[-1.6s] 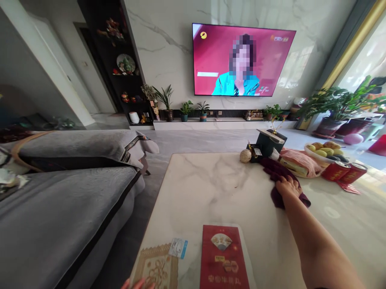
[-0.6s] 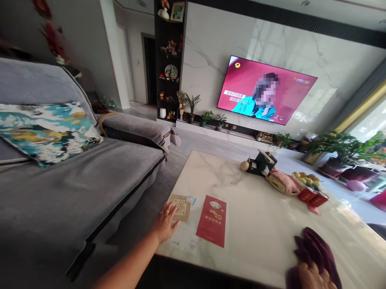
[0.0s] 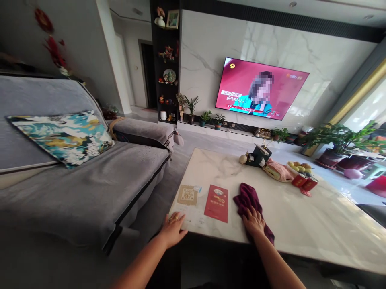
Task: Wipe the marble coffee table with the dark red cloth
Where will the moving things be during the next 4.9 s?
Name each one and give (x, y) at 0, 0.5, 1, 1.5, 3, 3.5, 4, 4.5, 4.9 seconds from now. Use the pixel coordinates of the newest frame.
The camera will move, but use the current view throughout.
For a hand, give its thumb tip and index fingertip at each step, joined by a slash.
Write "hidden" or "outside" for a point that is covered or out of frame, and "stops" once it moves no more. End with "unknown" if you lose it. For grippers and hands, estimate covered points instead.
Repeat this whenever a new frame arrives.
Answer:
dark red cloth: (251, 209) (227, 206) (227, 207) (226, 208) (226, 208) (228, 212) (183, 205) (183, 211) (243, 212)
left hand: (183, 231)/(184, 216) (174, 240)/(177, 234) (175, 238)/(177, 237) (175, 238)/(178, 236) (174, 238)/(177, 236) (174, 237)/(177, 235) (172, 237)/(175, 234) (170, 236)/(172, 232) (171, 235)/(173, 231)
right hand: (243, 213)/(244, 208) (220, 217)/(221, 209) (213, 210)/(210, 204) (209, 202)/(207, 203) (211, 209)/(210, 212) (222, 209)/(221, 200) (180, 220)/(174, 205) (184, 236)/(174, 222) (241, 224)/(233, 212)

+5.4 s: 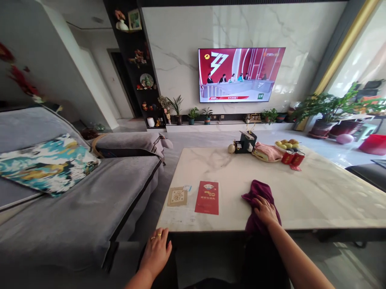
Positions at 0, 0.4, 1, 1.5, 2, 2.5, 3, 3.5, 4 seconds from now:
dark red cloth: (261, 205) (261, 204) (258, 203) (256, 195) (255, 201) (266, 183) (276, 174) (296, 189) (312, 211)
left hand: (164, 240)/(167, 230) (196, 238)/(201, 219) (208, 209)/(207, 198) (207, 209)/(206, 198) (208, 209)/(207, 198) (206, 210)/(206, 200) (205, 211)/(208, 198) (206, 210)/(207, 200) (208, 209)/(207, 198)
right hand: (256, 207)/(252, 199) (256, 207)/(251, 197) (255, 204)/(249, 193) (252, 192)/(247, 183) (252, 208)/(249, 192) (265, 183)/(260, 175) (274, 169)/(276, 166) (297, 187)/(295, 181) (308, 207)/(311, 201)

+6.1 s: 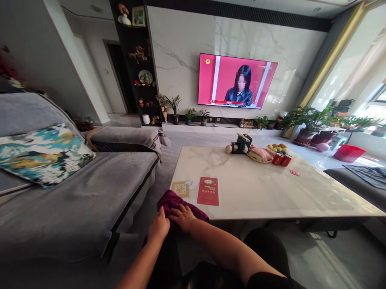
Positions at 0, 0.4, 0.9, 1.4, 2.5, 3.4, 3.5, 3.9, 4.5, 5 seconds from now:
dark red cloth: (178, 206) (211, 205) (261, 203) (275, 202) (181, 207) (276, 205) (278, 205) (235, 195) (173, 202) (217, 186)
left hand: (163, 218)/(162, 208) (167, 217)/(165, 209) (167, 215)/(166, 209) (167, 215)/(165, 208) (166, 215)/(165, 207) (166, 213)/(164, 207) (166, 214)/(164, 206) (167, 215)/(165, 207) (169, 211)/(164, 206) (169, 211)/(163, 208)
right hand: (176, 230)/(167, 218) (215, 224)/(205, 209) (266, 220)/(257, 202) (269, 216)/(266, 202) (185, 231)/(177, 216) (272, 206)/(274, 197) (271, 205)/(274, 197) (229, 204)/(230, 193) (170, 224)/(167, 213) (215, 184)/(213, 178)

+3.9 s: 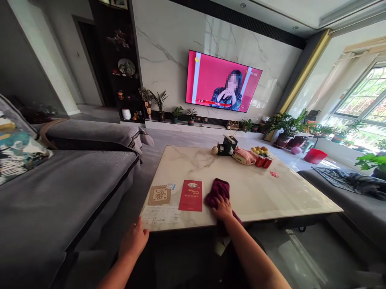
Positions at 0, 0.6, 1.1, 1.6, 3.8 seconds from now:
dark red cloth: (220, 199) (151, 212) (201, 190) (254, 200) (226, 226)
left hand: (141, 228)/(140, 218) (145, 222)/(139, 217) stops
right hand: (213, 209)/(215, 198) (145, 238)/(142, 225) (199, 188)/(197, 182) (252, 197)/(253, 193) (234, 212)/(227, 216)

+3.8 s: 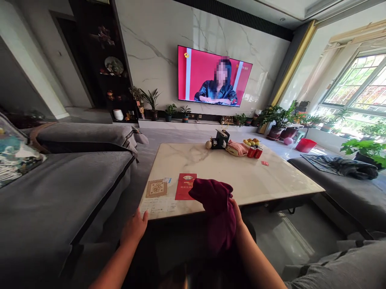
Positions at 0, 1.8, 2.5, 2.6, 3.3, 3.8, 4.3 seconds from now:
dark red cloth: (217, 209) hidden (201, 197) (202, 197) (203, 195) stops

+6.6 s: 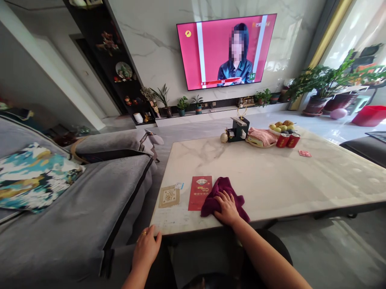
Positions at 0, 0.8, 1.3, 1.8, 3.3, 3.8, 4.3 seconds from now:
dark red cloth: (224, 199) (219, 199) (172, 209) (184, 190) (271, 191) (235, 191) (177, 182)
left hand: (156, 231)/(153, 226) (157, 230)/(154, 224) (156, 230)/(151, 223) (156, 229)/(152, 225) (188, 233)/(193, 210) (188, 237)/(193, 211) (190, 240)/(194, 211)
right hand: (215, 212)/(214, 197) (208, 214)/(208, 195) (161, 238)/(157, 218) (174, 202)/(175, 188) (260, 191)/(261, 182) (225, 198)/(225, 184) (169, 195)/(168, 181)

